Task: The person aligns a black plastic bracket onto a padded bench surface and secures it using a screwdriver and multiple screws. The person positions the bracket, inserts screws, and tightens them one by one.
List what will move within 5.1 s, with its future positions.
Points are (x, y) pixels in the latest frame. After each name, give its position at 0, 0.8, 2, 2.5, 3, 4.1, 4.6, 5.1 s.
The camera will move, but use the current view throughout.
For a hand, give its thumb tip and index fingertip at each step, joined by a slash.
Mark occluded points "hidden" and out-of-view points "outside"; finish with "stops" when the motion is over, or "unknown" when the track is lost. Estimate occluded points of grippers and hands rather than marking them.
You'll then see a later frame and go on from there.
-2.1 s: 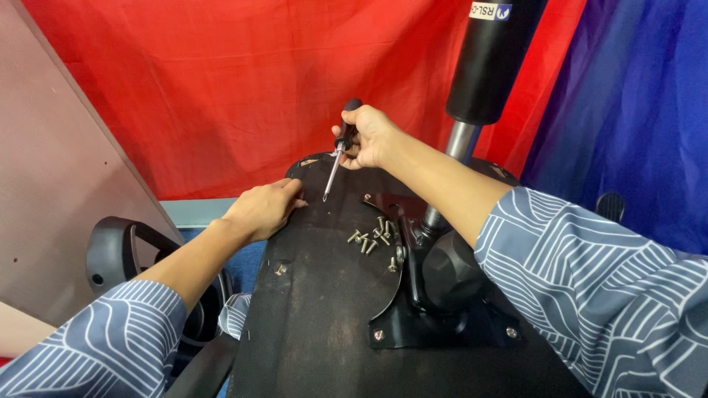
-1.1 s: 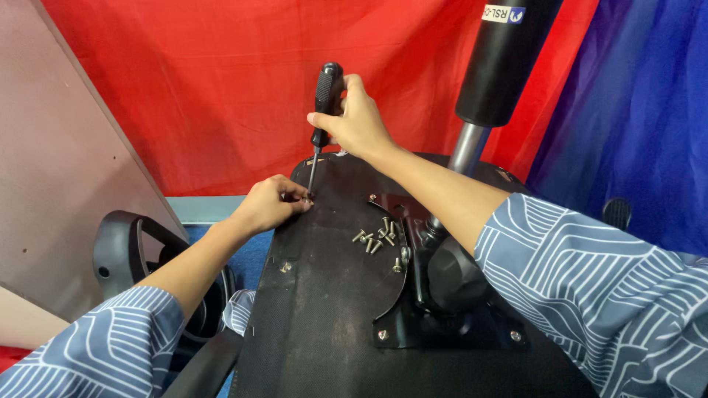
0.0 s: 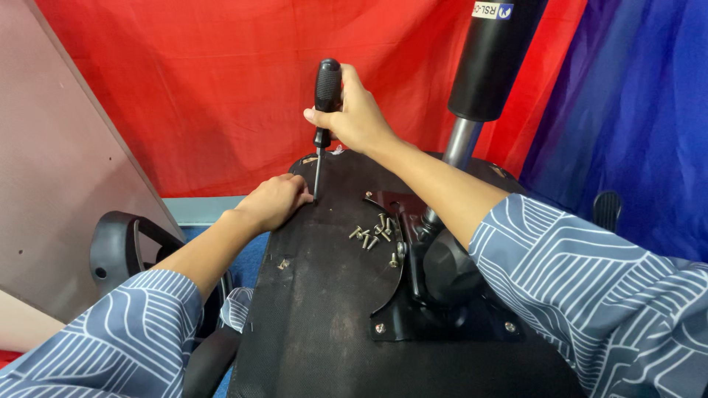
black-handled screwdriver: (323, 130) (328, 137) (355, 129) (343, 125) (304, 164) hidden (371, 141) (374, 161)
black plastic armrest bracket: (124, 249) (124, 249) (164, 260) (168, 239) (141, 155) (131, 177) (229, 197) (285, 212)
left hand: (311, 198)/(301, 196) (312, 198)/(304, 191) (169, 230)/(125, 224) (200, 201)/(190, 188) (212, 222)/(208, 197) (152, 201)/(142, 180) (253, 152)/(244, 169) (295, 197)/(275, 213)
right hand: (306, 113)/(324, 75) (312, 125)/(327, 87) (345, 102)/(365, 88) (334, 97)/(351, 77) (256, 103)/(279, 133) (261, 127)/(220, 98) (314, 104)/(336, 121) (318, 121)/(334, 134)

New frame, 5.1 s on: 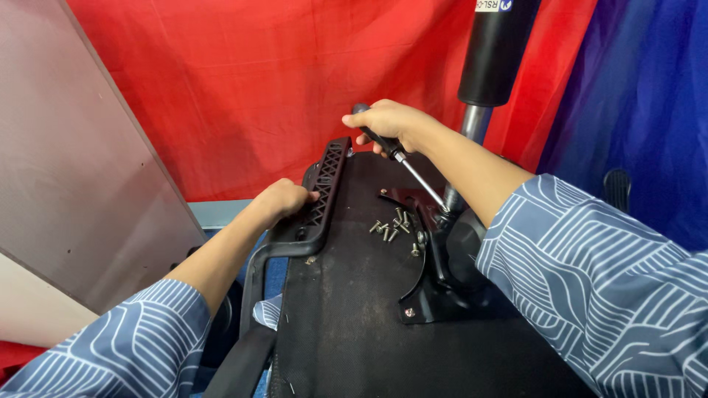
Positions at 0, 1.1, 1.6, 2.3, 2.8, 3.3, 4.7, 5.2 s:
black-handled screwdriver: (398, 156) (352, 241) (362, 237) (374, 218) (361, 209) (359, 209) (361, 236) (361, 236)
black plastic armrest bracket: (317, 205) (314, 205) (304, 200) (305, 203) (315, 186) stops
left hand: (319, 194)/(300, 210) (283, 218)/(280, 241) (273, 201)/(279, 227) (291, 195)/(291, 220) (327, 222)/(291, 220) (339, 224)/(298, 189) (319, 213)/(314, 189) (319, 215)/(313, 183)
right hand: (345, 118)/(359, 131) (313, 216)/(327, 207) (345, 198)/(366, 180) (348, 185)/(356, 186) (330, 201)/(341, 197) (329, 206)/(343, 192) (325, 198)/(337, 192) (329, 201)/(333, 194)

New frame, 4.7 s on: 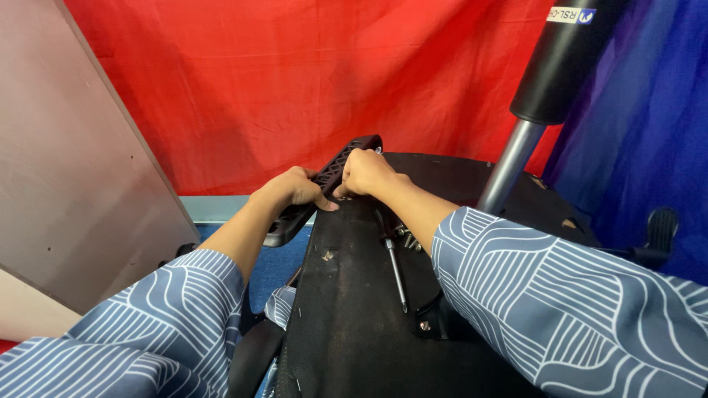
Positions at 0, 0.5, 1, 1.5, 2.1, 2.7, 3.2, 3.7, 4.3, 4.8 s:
left hand: (332, 213)/(326, 187) (333, 214)/(324, 180) (331, 215)/(322, 181) (331, 212)/(327, 180) (331, 214)/(327, 177) (328, 218)/(325, 172) stops

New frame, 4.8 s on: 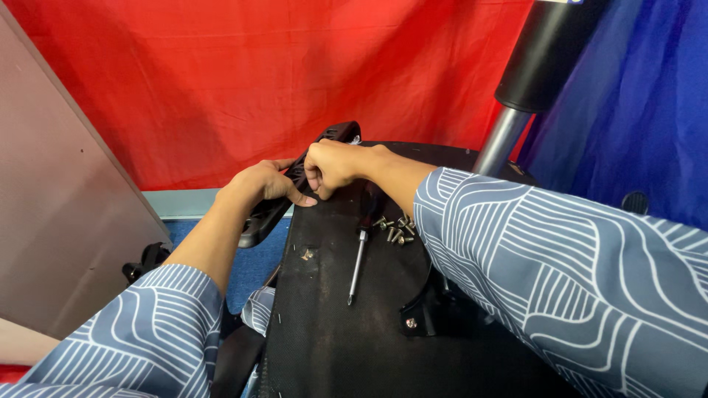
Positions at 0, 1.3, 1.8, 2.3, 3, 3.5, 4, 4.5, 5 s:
right hand: (328, 196)/(321, 187) (318, 191)/(328, 186) (328, 198)/(322, 187) (319, 193)/(328, 185) (324, 192)/(316, 187) (317, 190)/(330, 184) (320, 189)/(335, 186) (317, 185)/(327, 184) (315, 181)/(323, 178)

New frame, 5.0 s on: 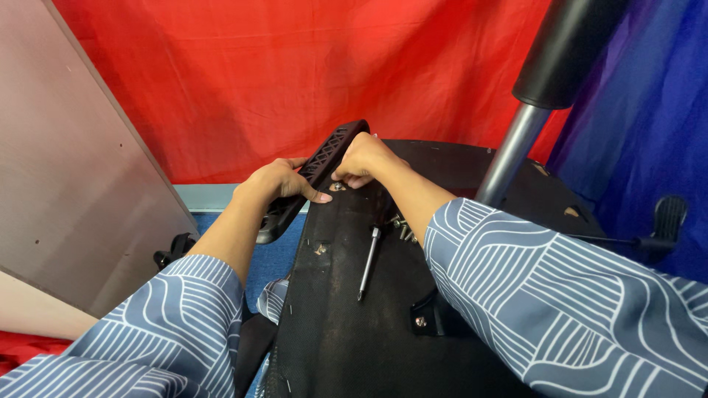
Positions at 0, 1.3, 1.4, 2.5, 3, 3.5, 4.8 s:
right hand: (334, 179)/(342, 175) (341, 190)/(342, 184) (341, 191)/(335, 186) (334, 183)/(348, 182) (334, 190)/(344, 185) (342, 194)/(328, 188) (334, 191)/(326, 185)

